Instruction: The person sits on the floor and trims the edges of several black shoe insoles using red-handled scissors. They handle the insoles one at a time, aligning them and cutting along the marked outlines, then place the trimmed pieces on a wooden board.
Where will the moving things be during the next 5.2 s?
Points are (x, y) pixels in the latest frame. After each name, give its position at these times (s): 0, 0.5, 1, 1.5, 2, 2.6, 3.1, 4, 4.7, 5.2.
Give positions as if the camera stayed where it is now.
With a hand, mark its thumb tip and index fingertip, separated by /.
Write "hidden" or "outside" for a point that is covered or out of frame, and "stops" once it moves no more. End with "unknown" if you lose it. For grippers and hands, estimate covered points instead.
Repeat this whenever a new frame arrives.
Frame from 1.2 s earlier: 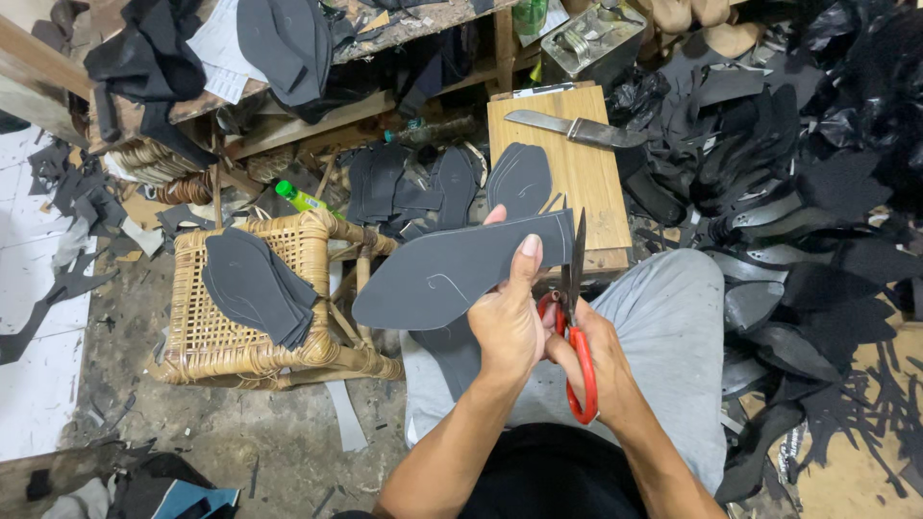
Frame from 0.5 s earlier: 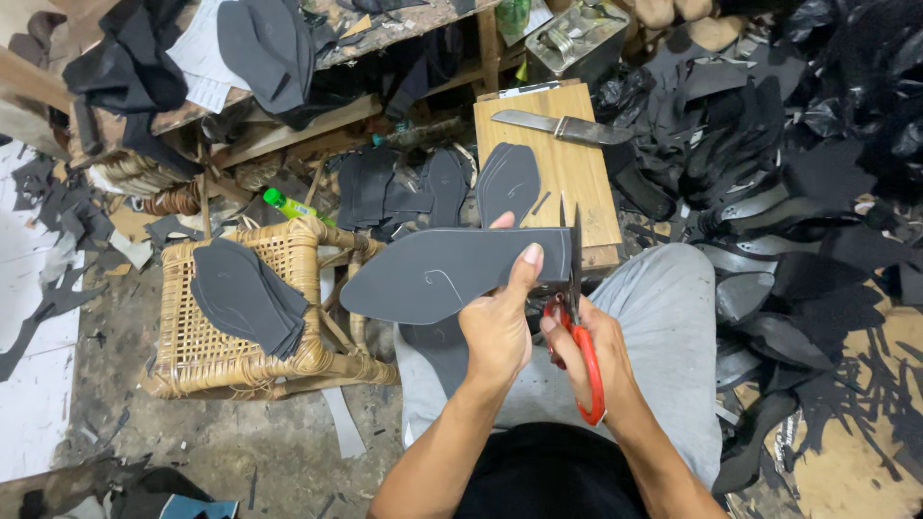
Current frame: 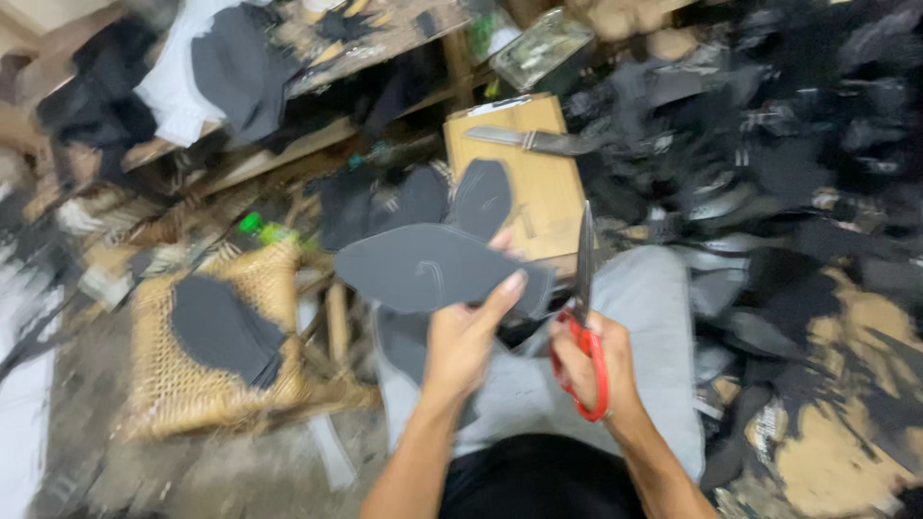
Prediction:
red-handled scissors: (583, 317) (564, 346) (619, 295) (658, 300) (637, 287) (619, 293) (621, 299) (598, 299) (619, 266) (541, 317)
black insole with white markings: (440, 271) (499, 327) (541, 291) (578, 290) (543, 285) (522, 295) (523, 301) (469, 268) (461, 266) (430, 277)
black insole: hidden (476, 292) (406, 351) stops
black insole: (482, 202) (482, 202) (482, 202) (484, 197) (477, 276) (490, 307) hidden hidden hidden hidden
left hand: (512, 288)/(499, 249) (509, 373)/(505, 336) (421, 353)/(364, 326) (506, 220)/(469, 187) (436, 236)/(487, 221) (471, 268)/(540, 252) (505, 275)/(544, 262) (428, 229)/(462, 204) (525, 293)/(511, 253) (491, 254)/(457, 223)
right hand: (552, 329)/(556, 338) (520, 342)/(551, 321) (561, 311)/(590, 304) (598, 309)/(625, 305) (579, 303)/(600, 294) (557, 310)/(588, 300) (559, 311)/(589, 304) (549, 314)/(561, 308) (562, 295)/(583, 285) (520, 333)/(519, 317)

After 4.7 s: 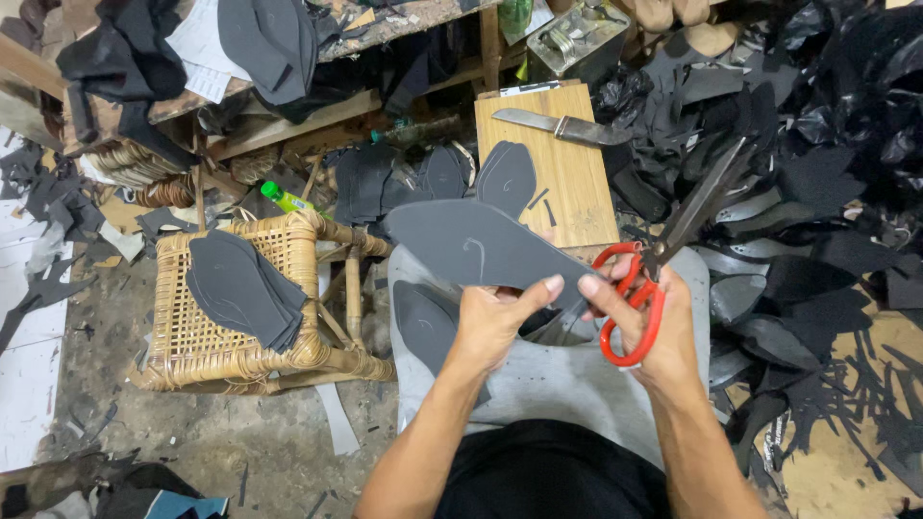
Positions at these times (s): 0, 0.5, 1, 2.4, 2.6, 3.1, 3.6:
red-handled scissors: (653, 262) (564, 308) (567, 310) (577, 303) (609, 288) (669, 292) (662, 287)
black insole with white markings: (487, 249) (454, 258) (456, 264) (507, 311) (541, 298) (596, 283) (592, 275)
black insole: hidden hidden hidden (472, 316) (441, 340) stops
black insole: (506, 182) (506, 182) (506, 182) (506, 182) (506, 182) (510, 176) (545, 201)
left hand: (553, 283)/(541, 240) (520, 240)/(486, 205) (522, 246)/(489, 211) (518, 363)/(517, 331) (455, 351)/(413, 315) (532, 205)/(498, 172) (555, 227)/(526, 171)
right hand: (590, 288)/(613, 279) (541, 323)/(540, 307) (542, 317)/(545, 325) (541, 324)/(551, 322) (567, 313)/(574, 305) (627, 304)/(626, 293) (622, 297)/(628, 285)

